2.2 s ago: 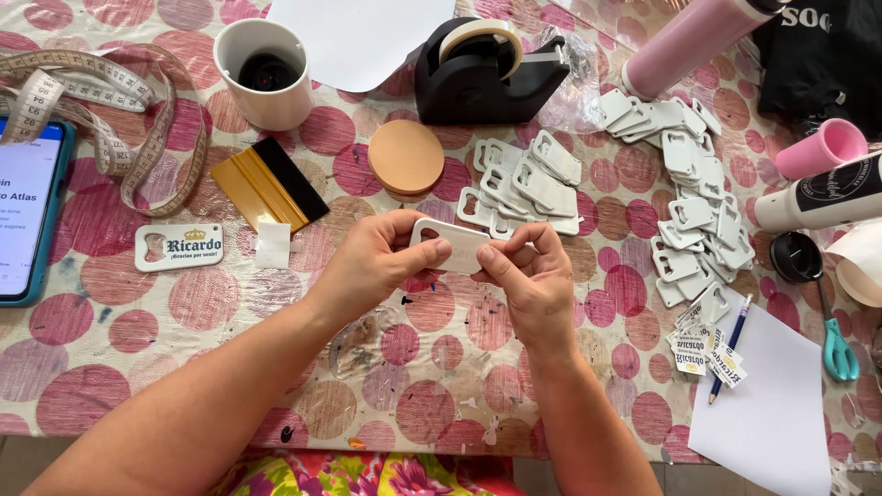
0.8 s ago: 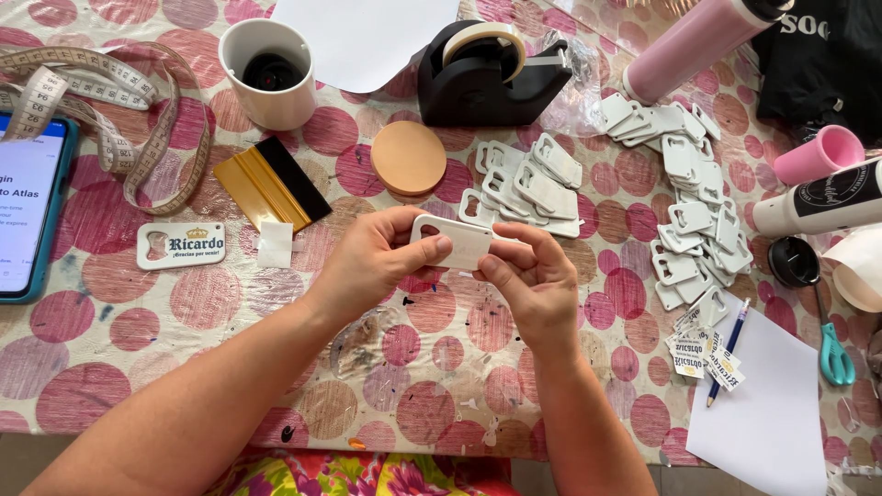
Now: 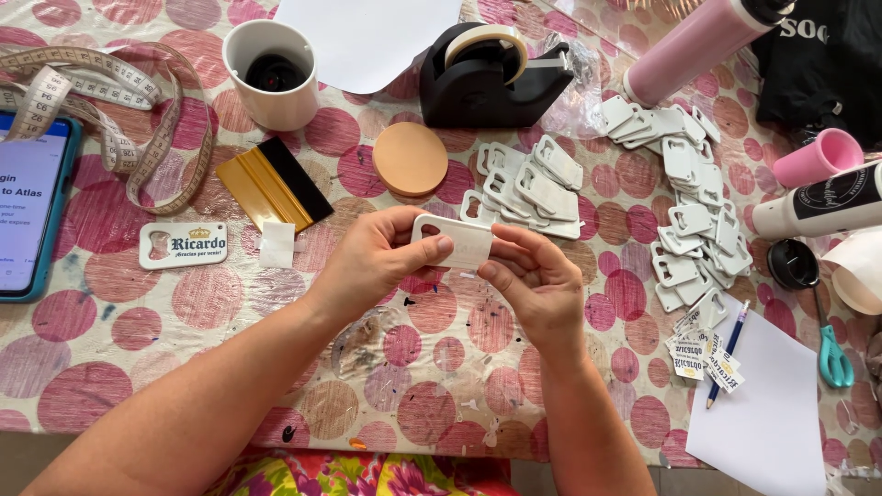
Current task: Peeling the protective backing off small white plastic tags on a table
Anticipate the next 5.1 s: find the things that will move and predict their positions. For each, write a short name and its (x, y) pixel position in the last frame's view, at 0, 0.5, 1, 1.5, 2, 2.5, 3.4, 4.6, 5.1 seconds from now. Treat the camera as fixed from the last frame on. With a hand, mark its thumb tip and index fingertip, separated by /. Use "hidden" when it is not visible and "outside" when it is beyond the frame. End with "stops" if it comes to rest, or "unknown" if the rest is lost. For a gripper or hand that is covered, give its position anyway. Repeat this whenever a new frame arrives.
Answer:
white plastic bottle opener tag: (452, 242) (455, 245) (455, 246) (451, 241) (454, 243) (457, 248) (456, 247) (496, 160) hidden
left hand: (450, 240)/(451, 231) (450, 244)/(452, 235) (450, 246)/(453, 236) (448, 240)/(450, 229) (450, 245)/(452, 235) (452, 250)/(454, 239) (453, 246)/(453, 238) (496, 174)/(484, 163) (498, 73)/(493, 80)
right hand: (486, 270)/(500, 227) (504, 253)/(505, 225) (494, 257)/(497, 231) (497, 251)/(510, 232) (493, 253)/(523, 241) (491, 252)/(534, 257) (517, 243)/(549, 250) (564, 140)/(573, 124) (549, 58)/(554, 60)

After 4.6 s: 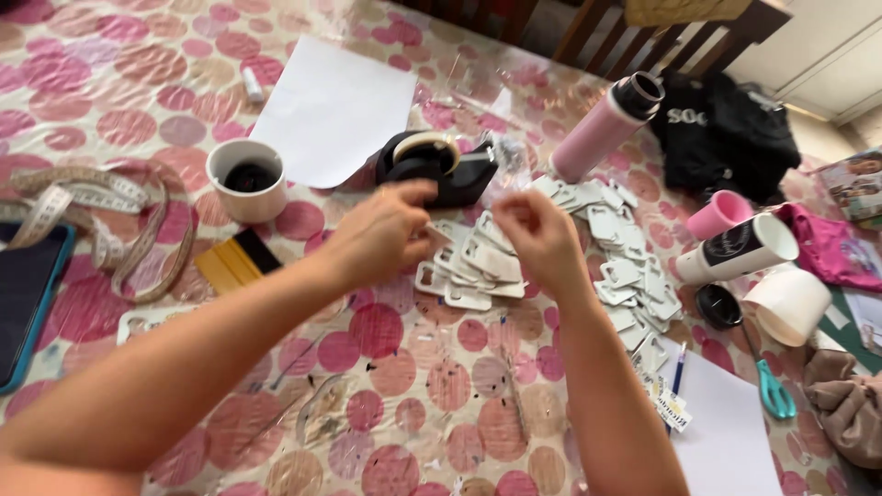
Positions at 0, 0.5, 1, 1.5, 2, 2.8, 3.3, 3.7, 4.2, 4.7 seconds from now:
white plastic bottle opener tag: (433, 237) hidden hidden hidden (455, 237) (462, 244) (465, 255) (460, 255) (455, 263) (480, 276)
left hand: (433, 248)/(424, 240) (437, 167)/(434, 172) (468, 198)/(460, 186) (477, 178)/(477, 177) (463, 244)/(460, 239) (474, 249)/(475, 248) (477, 253)/(465, 258) (472, 253)/(459, 261) (476, 262)/(463, 269) (478, 279)/(473, 285)
right hand: (488, 217)/(493, 205) (475, 154)/(481, 155) (498, 169)/(502, 169) (547, 147)/(547, 139) (478, 250)/(474, 251) (473, 247)/(477, 256) (501, 268)/(513, 273) (480, 278)/(472, 269) (476, 276)/(469, 252) (486, 288)/(491, 283)

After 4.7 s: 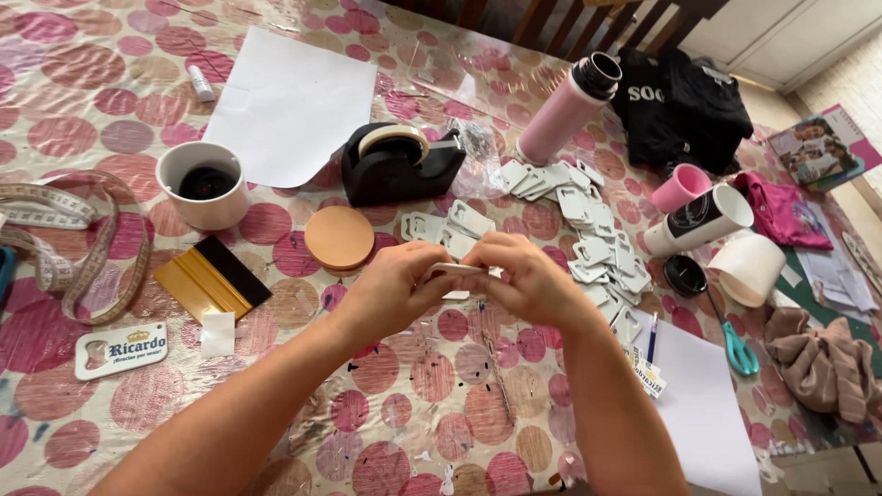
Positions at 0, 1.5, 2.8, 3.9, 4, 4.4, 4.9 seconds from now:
white plastic bottle opener tag: (456, 270) (500, 352) (408, 303) (361, 291) (368, 296) (379, 308) (374, 291)
left hand: (454, 273)/(450, 280) (499, 356)/(513, 305) (409, 331)/(396, 329) (358, 296)/(358, 276) (360, 304)/(354, 275) (369, 306)/(372, 302) (361, 299)/(364, 290)
right hand: (462, 282)/(467, 276) (506, 329)/(504, 316) (570, 324)/(583, 329) (456, 309)/(456, 309) (444, 303)/(443, 298) (447, 295)/(445, 286) (452, 294)/(447, 280)

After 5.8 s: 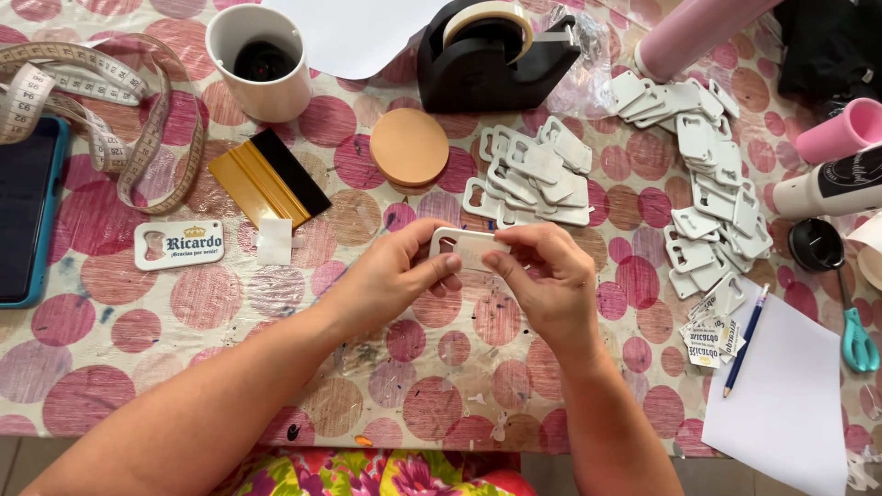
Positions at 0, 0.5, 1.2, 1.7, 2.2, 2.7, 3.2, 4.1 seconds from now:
white plastic bottle opener tag: (469, 249) (462, 247) (455, 240) stops
small printed paper label: (481, 251) (474, 249) (469, 243) stops
left hand: (458, 259)/(468, 239) (451, 254)/(459, 236) (447, 244)/(453, 225) stops
right hand: (486, 251)/(500, 234) (496, 250)/(515, 219) (499, 251)/(520, 239) (493, 252)/(517, 243) (493, 254)/(524, 251) (519, 236)/(537, 234) (498, 248)/(528, 237) (485, 259)/(508, 226)

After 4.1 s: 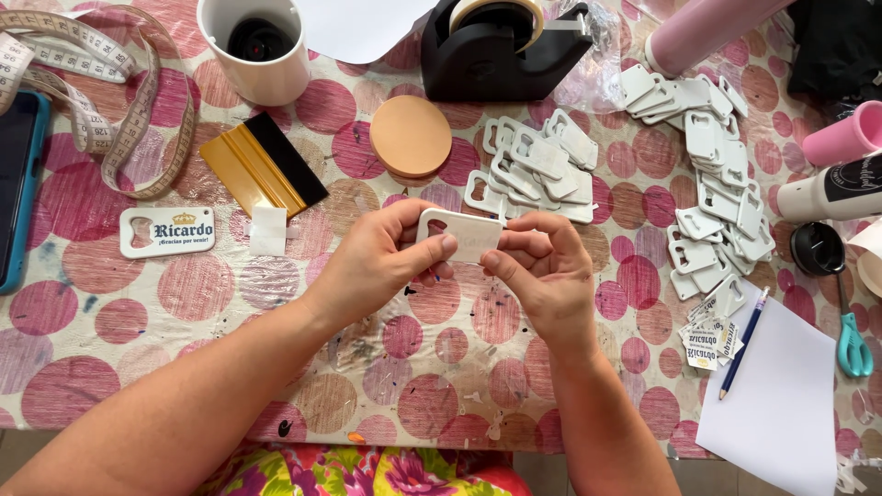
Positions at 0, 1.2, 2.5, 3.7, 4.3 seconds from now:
right hand: (488, 256)/(512, 223) (492, 255)/(508, 225) (494, 252)/(527, 242) (516, 243)/(526, 232) (504, 256)/(529, 234)

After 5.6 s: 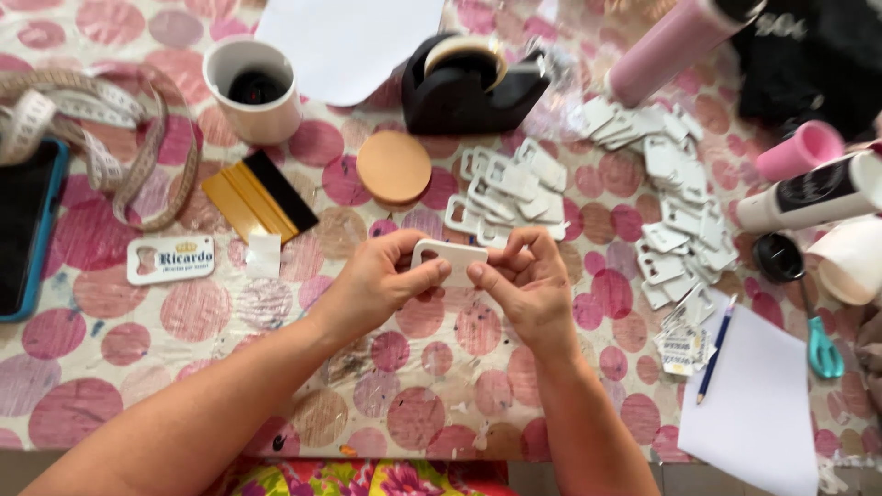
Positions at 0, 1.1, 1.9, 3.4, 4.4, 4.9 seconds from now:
white plastic bottle opener tag: (451, 263) hidden (497, 106) (510, 176) (509, 195) (524, 177)
small printed paper label: (463, 265) hidden (509, 106) hidden hidden hidden
left hand: (449, 264)/(448, 264) (490, 103)/(480, 100) (497, 125)/(498, 109) (515, 191)/(522, 186) (517, 203)/(518, 204) (523, 218)/(508, 160)
right hand: (476, 268)/(508, 252) (565, 55)/(569, 63) (569, 131)/(599, 87) (524, 172)/(534, 178) (533, 202)/(529, 180) (542, 176)/(541, 173)

